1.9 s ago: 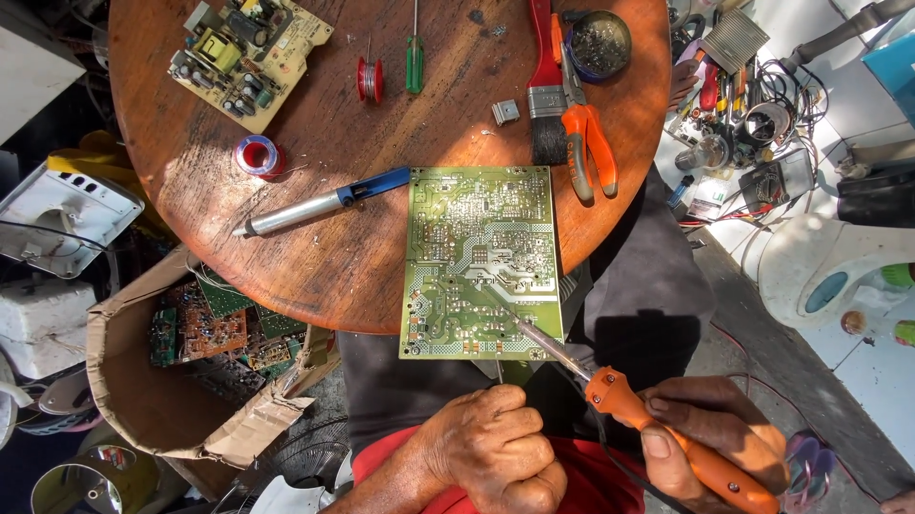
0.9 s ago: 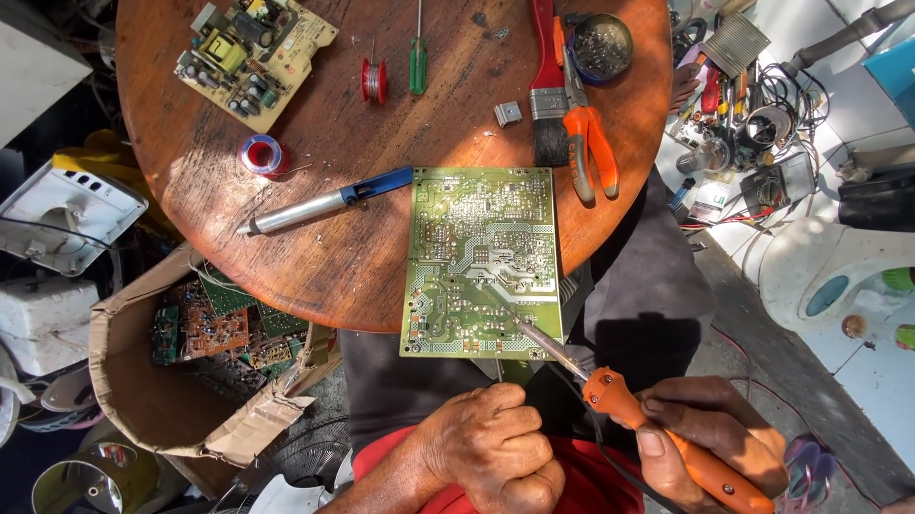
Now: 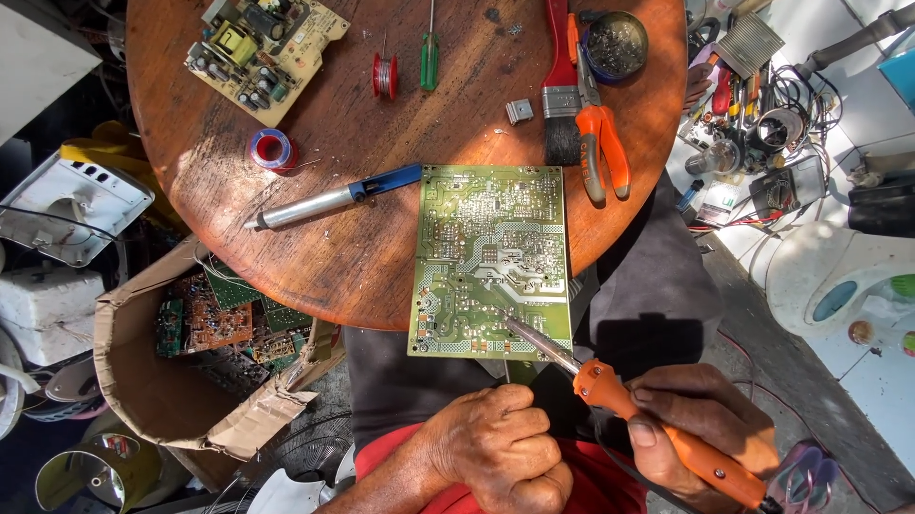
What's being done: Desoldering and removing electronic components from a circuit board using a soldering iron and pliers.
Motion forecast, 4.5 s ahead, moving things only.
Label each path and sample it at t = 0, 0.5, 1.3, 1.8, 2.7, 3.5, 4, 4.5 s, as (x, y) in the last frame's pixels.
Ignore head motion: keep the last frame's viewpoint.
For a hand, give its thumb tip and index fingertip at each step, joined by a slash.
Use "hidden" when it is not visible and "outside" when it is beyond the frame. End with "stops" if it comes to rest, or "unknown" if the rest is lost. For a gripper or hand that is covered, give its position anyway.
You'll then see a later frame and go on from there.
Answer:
orange soldering iron: (632, 411) (642, 416) (624, 415) (629, 412) (632, 413) (655, 420) (680, 392) (710, 425)
large green and brown circuit board: (492, 263) (493, 263) (492, 262) (490, 263) (493, 261) (493, 232) (504, 261) (483, 236)
thin yellow-handled screwdriver: (508, 377) (509, 377) (507, 376) (508, 377) (509, 375) (467, 468) (437, 485) (443, 344)
left hand: (560, 454)/(541, 481) (565, 454)/(543, 480) (561, 456)/(553, 477) (559, 454)/(551, 478) (564, 451)/(540, 480) (480, 486)/(512, 455) outside/(463, 475) (492, 354)/(514, 331)
right hand: (632, 416)/(639, 399) (645, 422)/(649, 408) (628, 429)/(635, 410) (631, 428)/(638, 407) (634, 432)/(638, 407) (665, 438)/(666, 412) (690, 439)/(702, 410) (691, 490)/(701, 465)

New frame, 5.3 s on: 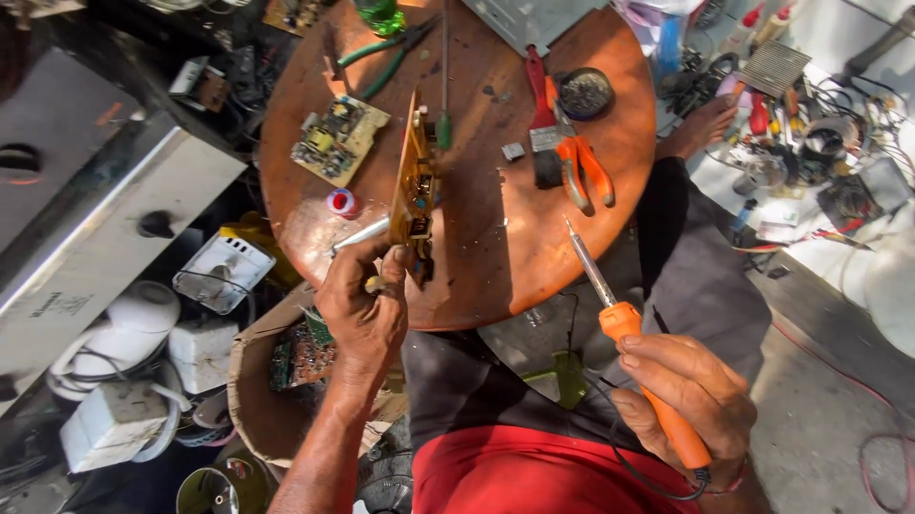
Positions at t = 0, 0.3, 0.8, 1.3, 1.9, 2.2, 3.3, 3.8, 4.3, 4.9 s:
orange soldering iron: (633, 344) (609, 339) (587, 343) (577, 343) (567, 342) (546, 366) (487, 344) stops
large green and brown circuit board: (416, 193) (387, 201) (409, 238) (418, 243) (417, 243) (410, 241) (388, 236) stops
thin yellow-handled screwdriver: (373, 284) (328, 295) (367, 321) (412, 323) (408, 324) (407, 321) (391, 330) stops
left hand: (393, 250)/(391, 244) (354, 261)/(353, 264) (385, 311)/(375, 294) (424, 321)/(411, 284) (409, 311)/(412, 284) (415, 308)/(411, 284) (401, 310)/(392, 292) stops
right hand: (619, 394)/(627, 363) (600, 388)/(606, 359) (585, 383)/(586, 360) (576, 385)/(577, 361) (568, 376)/(567, 356) (545, 399)/(551, 376) (492, 369)/(494, 344) (494, 363)/(497, 342) (494, 349)/(496, 334) (495, 351)/(497, 338)

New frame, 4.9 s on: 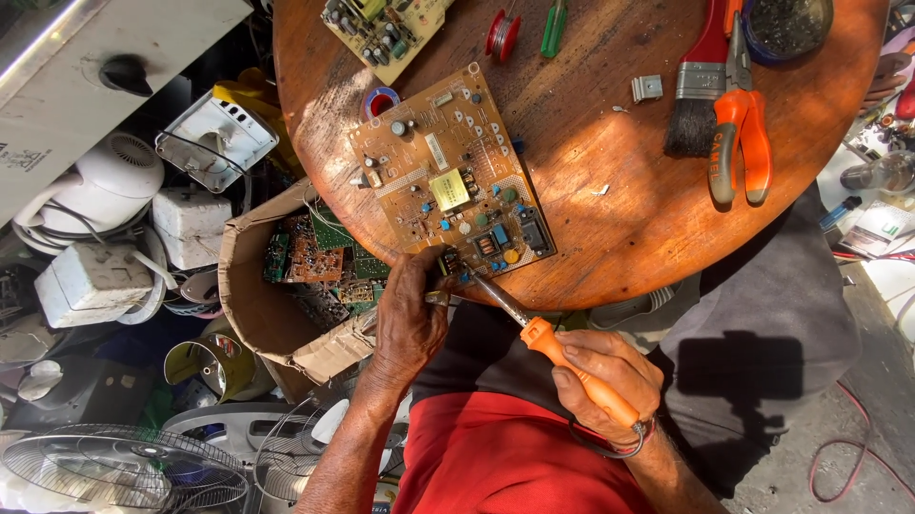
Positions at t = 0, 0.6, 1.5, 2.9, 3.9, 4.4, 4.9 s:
orange soldering iron: (553, 350) (553, 355) (559, 349) (553, 319) (707, 339) (731, 407) outside
large green and brown circuit board: (452, 186) (456, 186) (454, 183) (452, 183) (454, 184) (445, 204) (529, 221)
thin yellow-handled screwdriver: (436, 297) (439, 297) (440, 297) (434, 308) (403, 310) (383, 335) (405, 294)
left hand: (446, 279)/(442, 249) (444, 280)/(442, 248) (447, 279)/(442, 247) (447, 282)/(437, 255) (431, 291)/(420, 285) (415, 307)/(422, 301) (397, 271)/(427, 244)
right hand: (560, 366)/(568, 352) (556, 375)/(561, 362) (564, 371)/(568, 355) (566, 338)/(571, 323) (756, 401)/(730, 353) (783, 473)/(756, 422) (804, 439)/(846, 423)

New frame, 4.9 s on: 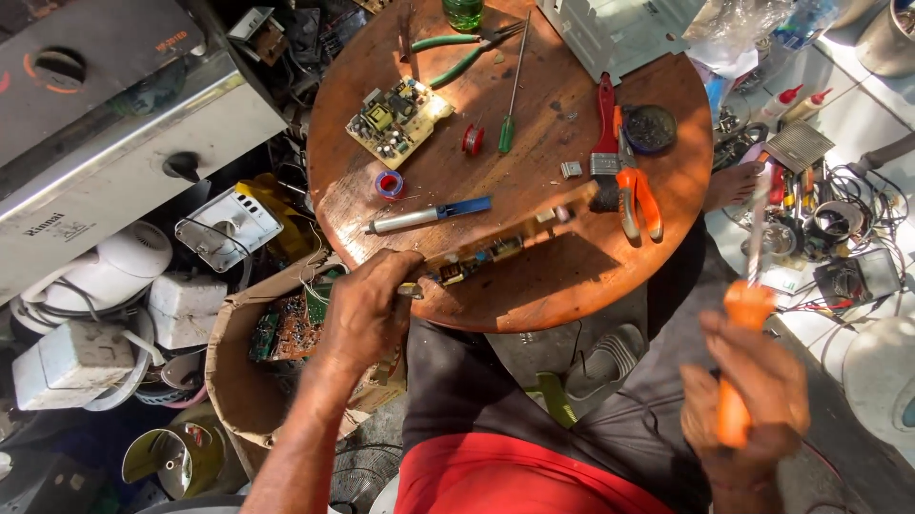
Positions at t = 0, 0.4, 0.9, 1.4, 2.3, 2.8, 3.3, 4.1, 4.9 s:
orange soldering iron: (746, 314) (618, 212) (620, 192) (620, 197) (624, 281) (618, 297) (655, 299) (651, 258) (651, 223)
large green and brown circuit board: (493, 243) (492, 259) (496, 242) (501, 249) (494, 289) (497, 289) (557, 286) (518, 269) (513, 257)
orange-handled pliers: (633, 183) (633, 183) (633, 183) (633, 183) (633, 183) (633, 183) (631, 176) (383, 361) (444, 372)
thin yellow-handled screwdriver: (407, 288) (409, 269) (423, 265) (404, 287) (432, 175) (471, 181) (464, 196) stops
left hand: (397, 286)/(421, 260) (406, 271)/(425, 239) (446, 256)/(412, 199) (399, 272)/(385, 258) (435, 165)/(412, 169) (468, 157)/(447, 153) (650, 207)/(624, 222) (374, 379)/(393, 353) (432, 410)/(428, 391)
right hand: (691, 360)/(710, 340) (577, 259)/(584, 237) (583, 233)/(588, 222) (583, 236)/(590, 231) (566, 331)/(581, 318) (558, 341)/(582, 328) (580, 336)/(625, 323) (587, 303)/(617, 293) (600, 261)/(622, 256)

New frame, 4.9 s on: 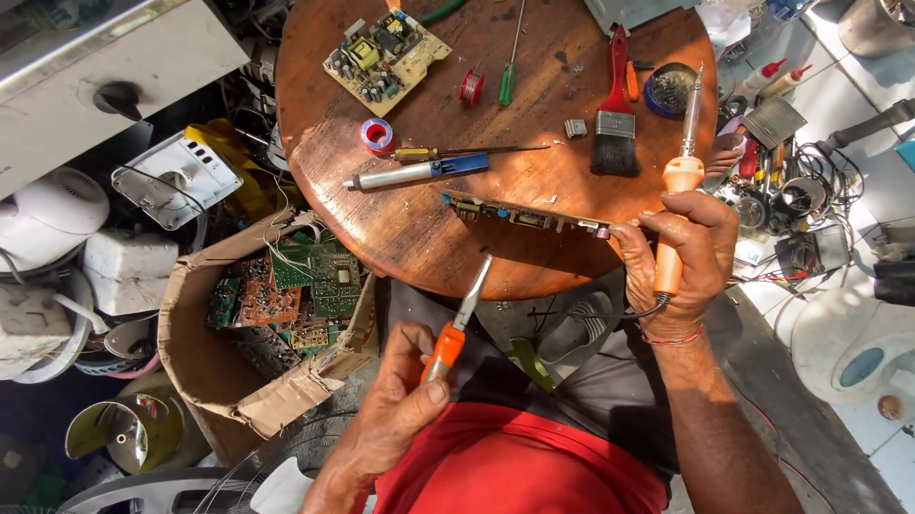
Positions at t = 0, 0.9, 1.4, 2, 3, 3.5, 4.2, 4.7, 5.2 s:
orange soldering iron: (682, 184) (682, 185) (681, 184) (678, 185) (673, 187) (674, 195) (645, 223) (624, 251) (675, 199)
orange-handled pliers: (450, 340) (458, 308) (470, 289) (469, 284) (473, 287) (468, 289) (459, 282) (467, 311) (470, 305)
left hand: (443, 381)/(433, 361) (467, 332)/(477, 341) (473, 308)/(486, 326) (472, 301)/(485, 324) (462, 302)/(491, 304) (448, 299)/(488, 325) (442, 285)/(472, 306) (454, 312)/(490, 340) (451, 315)/(494, 344)
right hand: (622, 223)/(646, 219) (621, 223)/(646, 222) (621, 224)/(645, 221) (614, 229)/(641, 225) (612, 235)/(639, 231) (611, 241)/(636, 236) (586, 275)/(614, 262) (573, 306)/(593, 291) (621, 254)/(639, 250)

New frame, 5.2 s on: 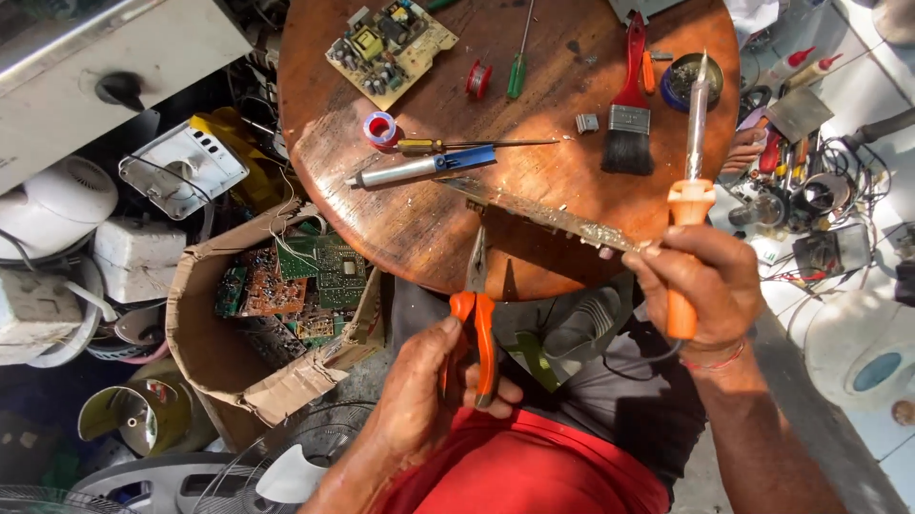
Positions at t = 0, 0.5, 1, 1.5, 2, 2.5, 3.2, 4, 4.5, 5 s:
orange soldering iron: (691, 204) (680, 196) (685, 196) (684, 194) (678, 193) (668, 205) (631, 270) (542, 320) (544, 319) (554, 254)
large green and brown circuit board: (540, 214) (541, 210) (535, 206) (534, 204) (531, 201) (529, 204) (523, 236) (518, 234) (514, 226) (519, 221)
orange-handled pliers: (473, 308) (471, 277) (481, 276) (481, 276) (479, 271) (487, 262) (484, 299) (475, 306) (463, 321) (461, 325)
left hand: (452, 320)/(496, 350) (452, 280)/(498, 294) (458, 276)/(504, 300) (457, 277)/(500, 286) (458, 270)/(502, 275) (467, 256)/(513, 270) (471, 306)/(500, 320) (465, 313)/(490, 334) (455, 328)/(477, 346) (457, 337)/(481, 358)
right hand: (632, 260)/(651, 257) (627, 247)/(646, 244) (631, 242)/(650, 236) (629, 240)/(648, 235) (626, 240)/(642, 236) (616, 254)/(633, 251) (582, 336)/(602, 315) (539, 352)/(540, 337) (547, 351)/(547, 334) (538, 302)/(539, 287)

